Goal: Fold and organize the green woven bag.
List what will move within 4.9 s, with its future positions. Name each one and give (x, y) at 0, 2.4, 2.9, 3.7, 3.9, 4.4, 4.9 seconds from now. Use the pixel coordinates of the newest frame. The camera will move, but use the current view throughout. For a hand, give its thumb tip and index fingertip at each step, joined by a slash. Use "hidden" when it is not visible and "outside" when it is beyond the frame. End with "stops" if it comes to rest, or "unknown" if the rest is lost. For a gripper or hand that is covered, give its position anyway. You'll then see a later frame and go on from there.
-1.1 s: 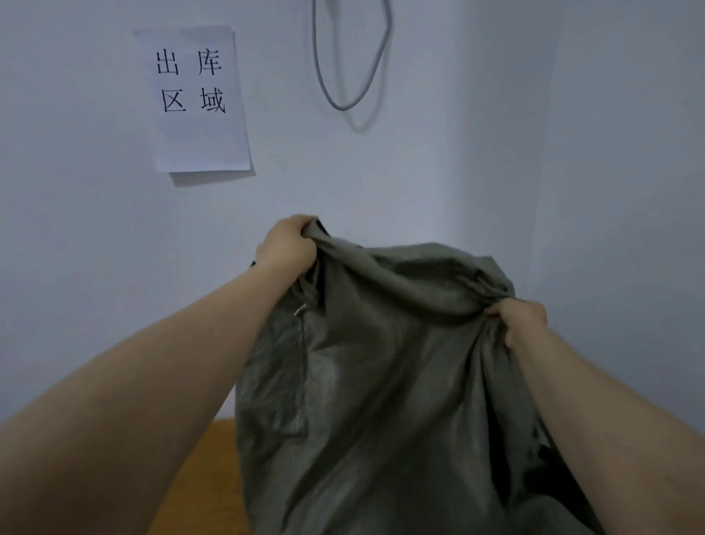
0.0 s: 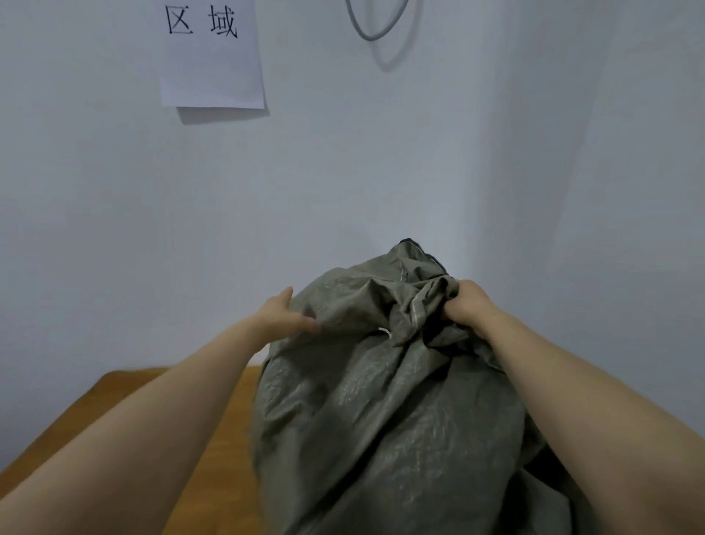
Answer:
green woven bag: (397, 403) (379, 325) (374, 317) (386, 369) (392, 393) (395, 418) (379, 444)
left hand: (321, 327)/(294, 290) (262, 166)/(273, 155) (259, 150)/(269, 139) (363, 365)/(333, 256) (346, 314)/(369, 231) (343, 319)/(342, 327) (341, 337)/(335, 337)

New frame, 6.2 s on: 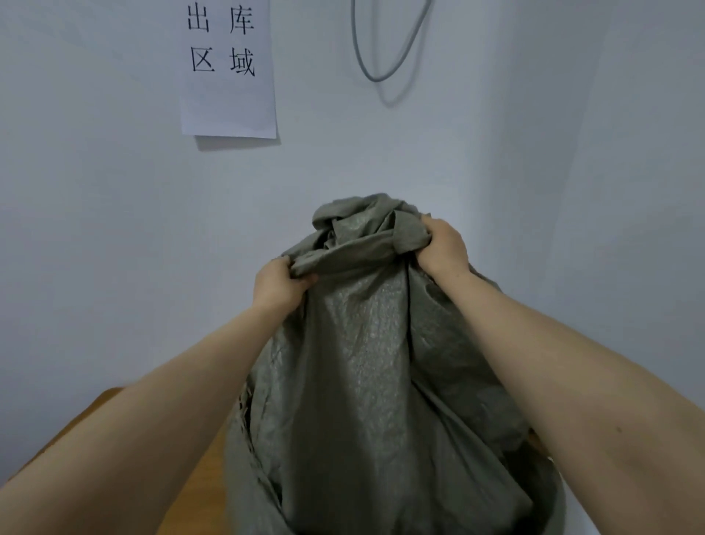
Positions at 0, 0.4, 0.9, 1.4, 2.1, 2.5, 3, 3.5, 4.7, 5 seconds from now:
green woven bag: (380, 381) (390, 406) (391, 460) (343, 450) (357, 463) (356, 415) (383, 362) (378, 363) (377, 380) (385, 409)
left hand: (315, 273)/(303, 271) (352, 357)/(313, 299) (372, 456)/(348, 370) (281, 446)/(264, 382) (341, 465)/(312, 394) (354, 375)/(293, 314) (361, 327)/(288, 243) (351, 322)/(286, 240) (385, 305)/(303, 222) (398, 356)/(375, 260)
right hand: (414, 231)/(408, 231) (410, 296)/(427, 286) (438, 425)/(461, 371) (330, 409)/(355, 360) (390, 383)/(393, 383) (399, 273)/(393, 276) (423, 192)/(411, 199) (431, 194)/(419, 200) (417, 266)/(420, 260) (380, 329)/(363, 303)

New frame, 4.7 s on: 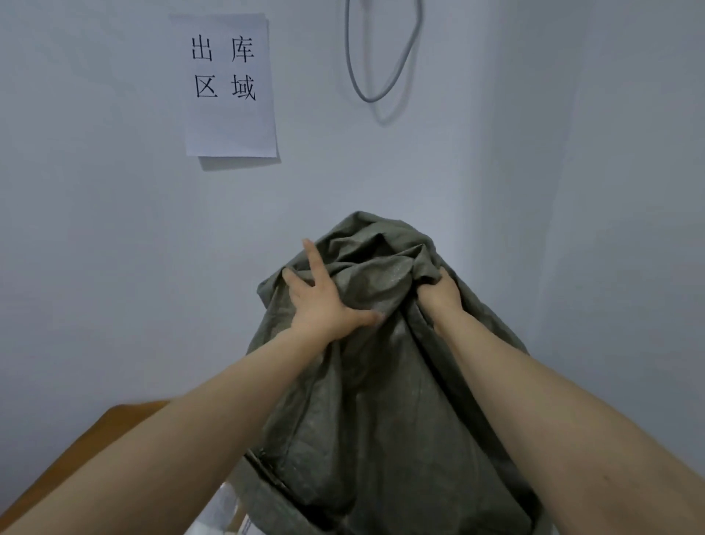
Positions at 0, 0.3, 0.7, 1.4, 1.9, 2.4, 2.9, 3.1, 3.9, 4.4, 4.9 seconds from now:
green woven bag: (380, 386) (389, 413) (398, 432) (374, 442) (386, 440) (385, 398) (393, 316) (390, 347) (389, 313) (386, 341) (377, 399)
left hand: (385, 313)/(306, 237) (400, 362)/(375, 271) (395, 343)/(389, 312) (344, 375)/(352, 357) (346, 395)/(335, 385) (342, 309)/(328, 283) (338, 219)/(330, 205) (341, 247)/(334, 229) (333, 220)/(326, 198) (337, 263)/(314, 237) (354, 353)/(373, 246)
right hand: (414, 275)/(418, 270) (381, 336)/(364, 312) (402, 336)/(385, 324) (398, 392)/(393, 316) (408, 399)/(397, 377) (423, 305)/(425, 299) (457, 223)/(450, 216) (454, 245)/(446, 244) (454, 222)/(450, 214) (427, 249)/(449, 200) (391, 295)/(375, 296)

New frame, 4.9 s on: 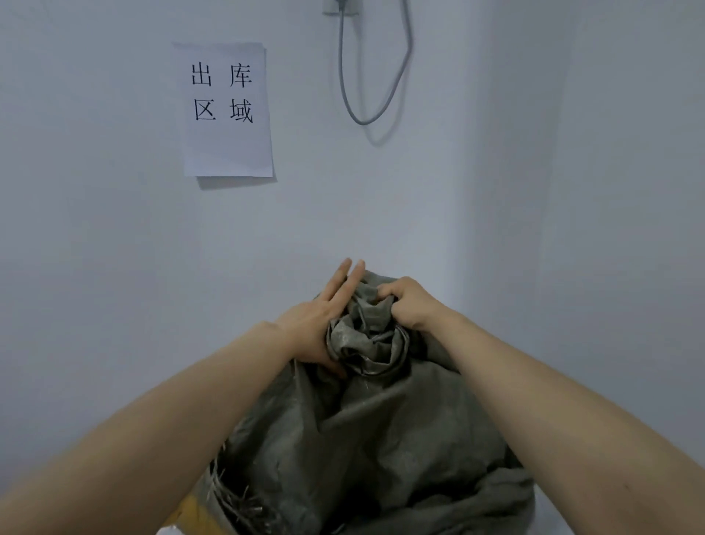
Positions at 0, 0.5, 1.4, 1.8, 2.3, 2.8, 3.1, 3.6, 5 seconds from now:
green woven bag: (369, 419) (367, 394) (357, 269) (335, 315) (352, 341) (360, 345) (356, 328) (344, 326) (410, 296)
left hand: (347, 372)/(364, 265) (323, 278)/(321, 257) (292, 215)/(288, 196) (258, 250)/(249, 246) (295, 259)/(277, 250) (371, 305)/(335, 249) (370, 229)/(356, 259) (278, 250)/(274, 252) (346, 255)/(278, 288)
right hand: (384, 313)/(367, 315) (413, 357)/(419, 283) (417, 247)/(427, 226) (408, 297)/(412, 298) (327, 297)/(346, 229) (354, 274)/(378, 228) (351, 262)/(372, 210) (348, 320)/(390, 238) (342, 314)/(352, 272)

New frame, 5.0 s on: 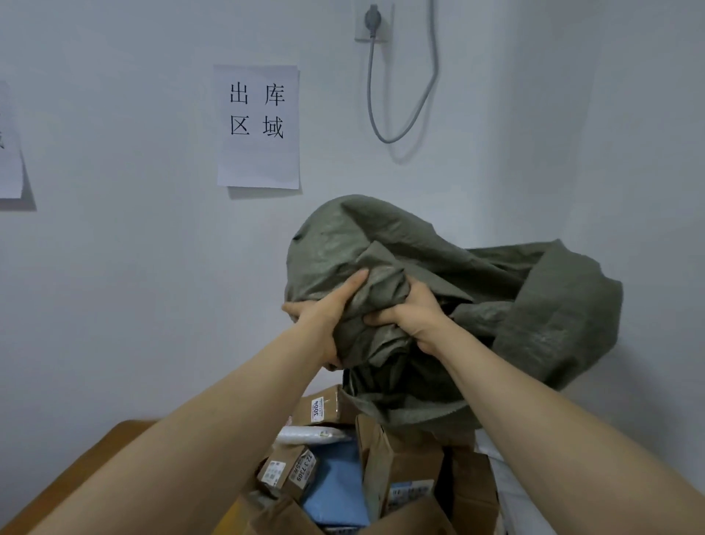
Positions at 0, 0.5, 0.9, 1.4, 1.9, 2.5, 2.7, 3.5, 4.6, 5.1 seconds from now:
green woven bag: (430, 309) (412, 325) (399, 311) (419, 346) (398, 352) (359, 269) (359, 259) (403, 277) (408, 311) (404, 323)
left hand: (372, 266)/(302, 295) (309, 296)/(287, 305) (330, 307)/(307, 297) (381, 363)/(404, 322) (381, 360)/(389, 261) (321, 266)/(300, 238) (308, 265)/(293, 258) (317, 290)/(322, 307) (311, 325)/(314, 343) (308, 332)/(308, 345)
right hand: (364, 323)/(374, 283) (438, 380)/(442, 269) (524, 327)/(513, 325) (409, 295)/(428, 273) (393, 307)/(370, 305) (395, 315)/(438, 260) (440, 275)/(484, 298) (430, 327)/(416, 343) (504, 345)/(476, 356) (566, 325)/(510, 335)

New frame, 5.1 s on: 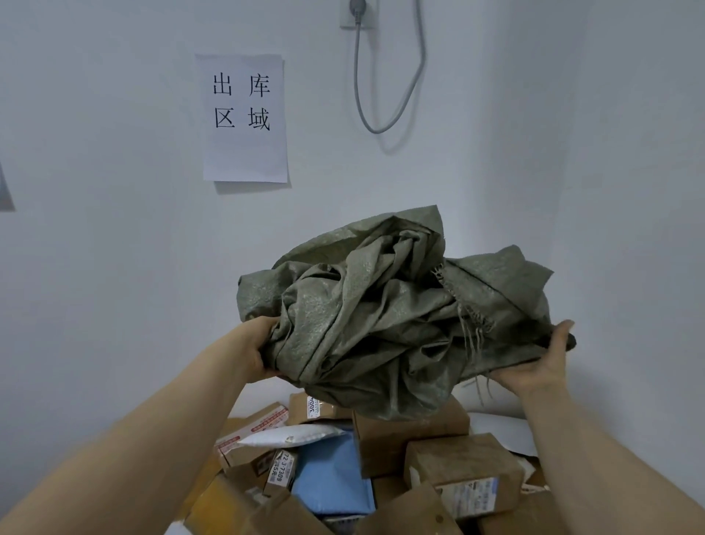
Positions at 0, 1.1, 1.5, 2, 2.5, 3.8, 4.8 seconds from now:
green woven bag: (397, 314) (350, 269) (336, 286) (287, 338) (68, 385) (101, 417) (119, 415)
left hand: (301, 326)/(301, 339) (355, 310)/(304, 257) (364, 327)/(359, 251) (263, 343)/(210, 315) outside (74, 430)/(77, 393) (108, 456)/(133, 399)
right hand: (556, 311)/(502, 323) (315, 281)/(369, 250) (384, 282)/(355, 278) (306, 355)/(316, 347) (130, 392)/(128, 392) (112, 446)/(123, 454) (114, 441)/(144, 404)

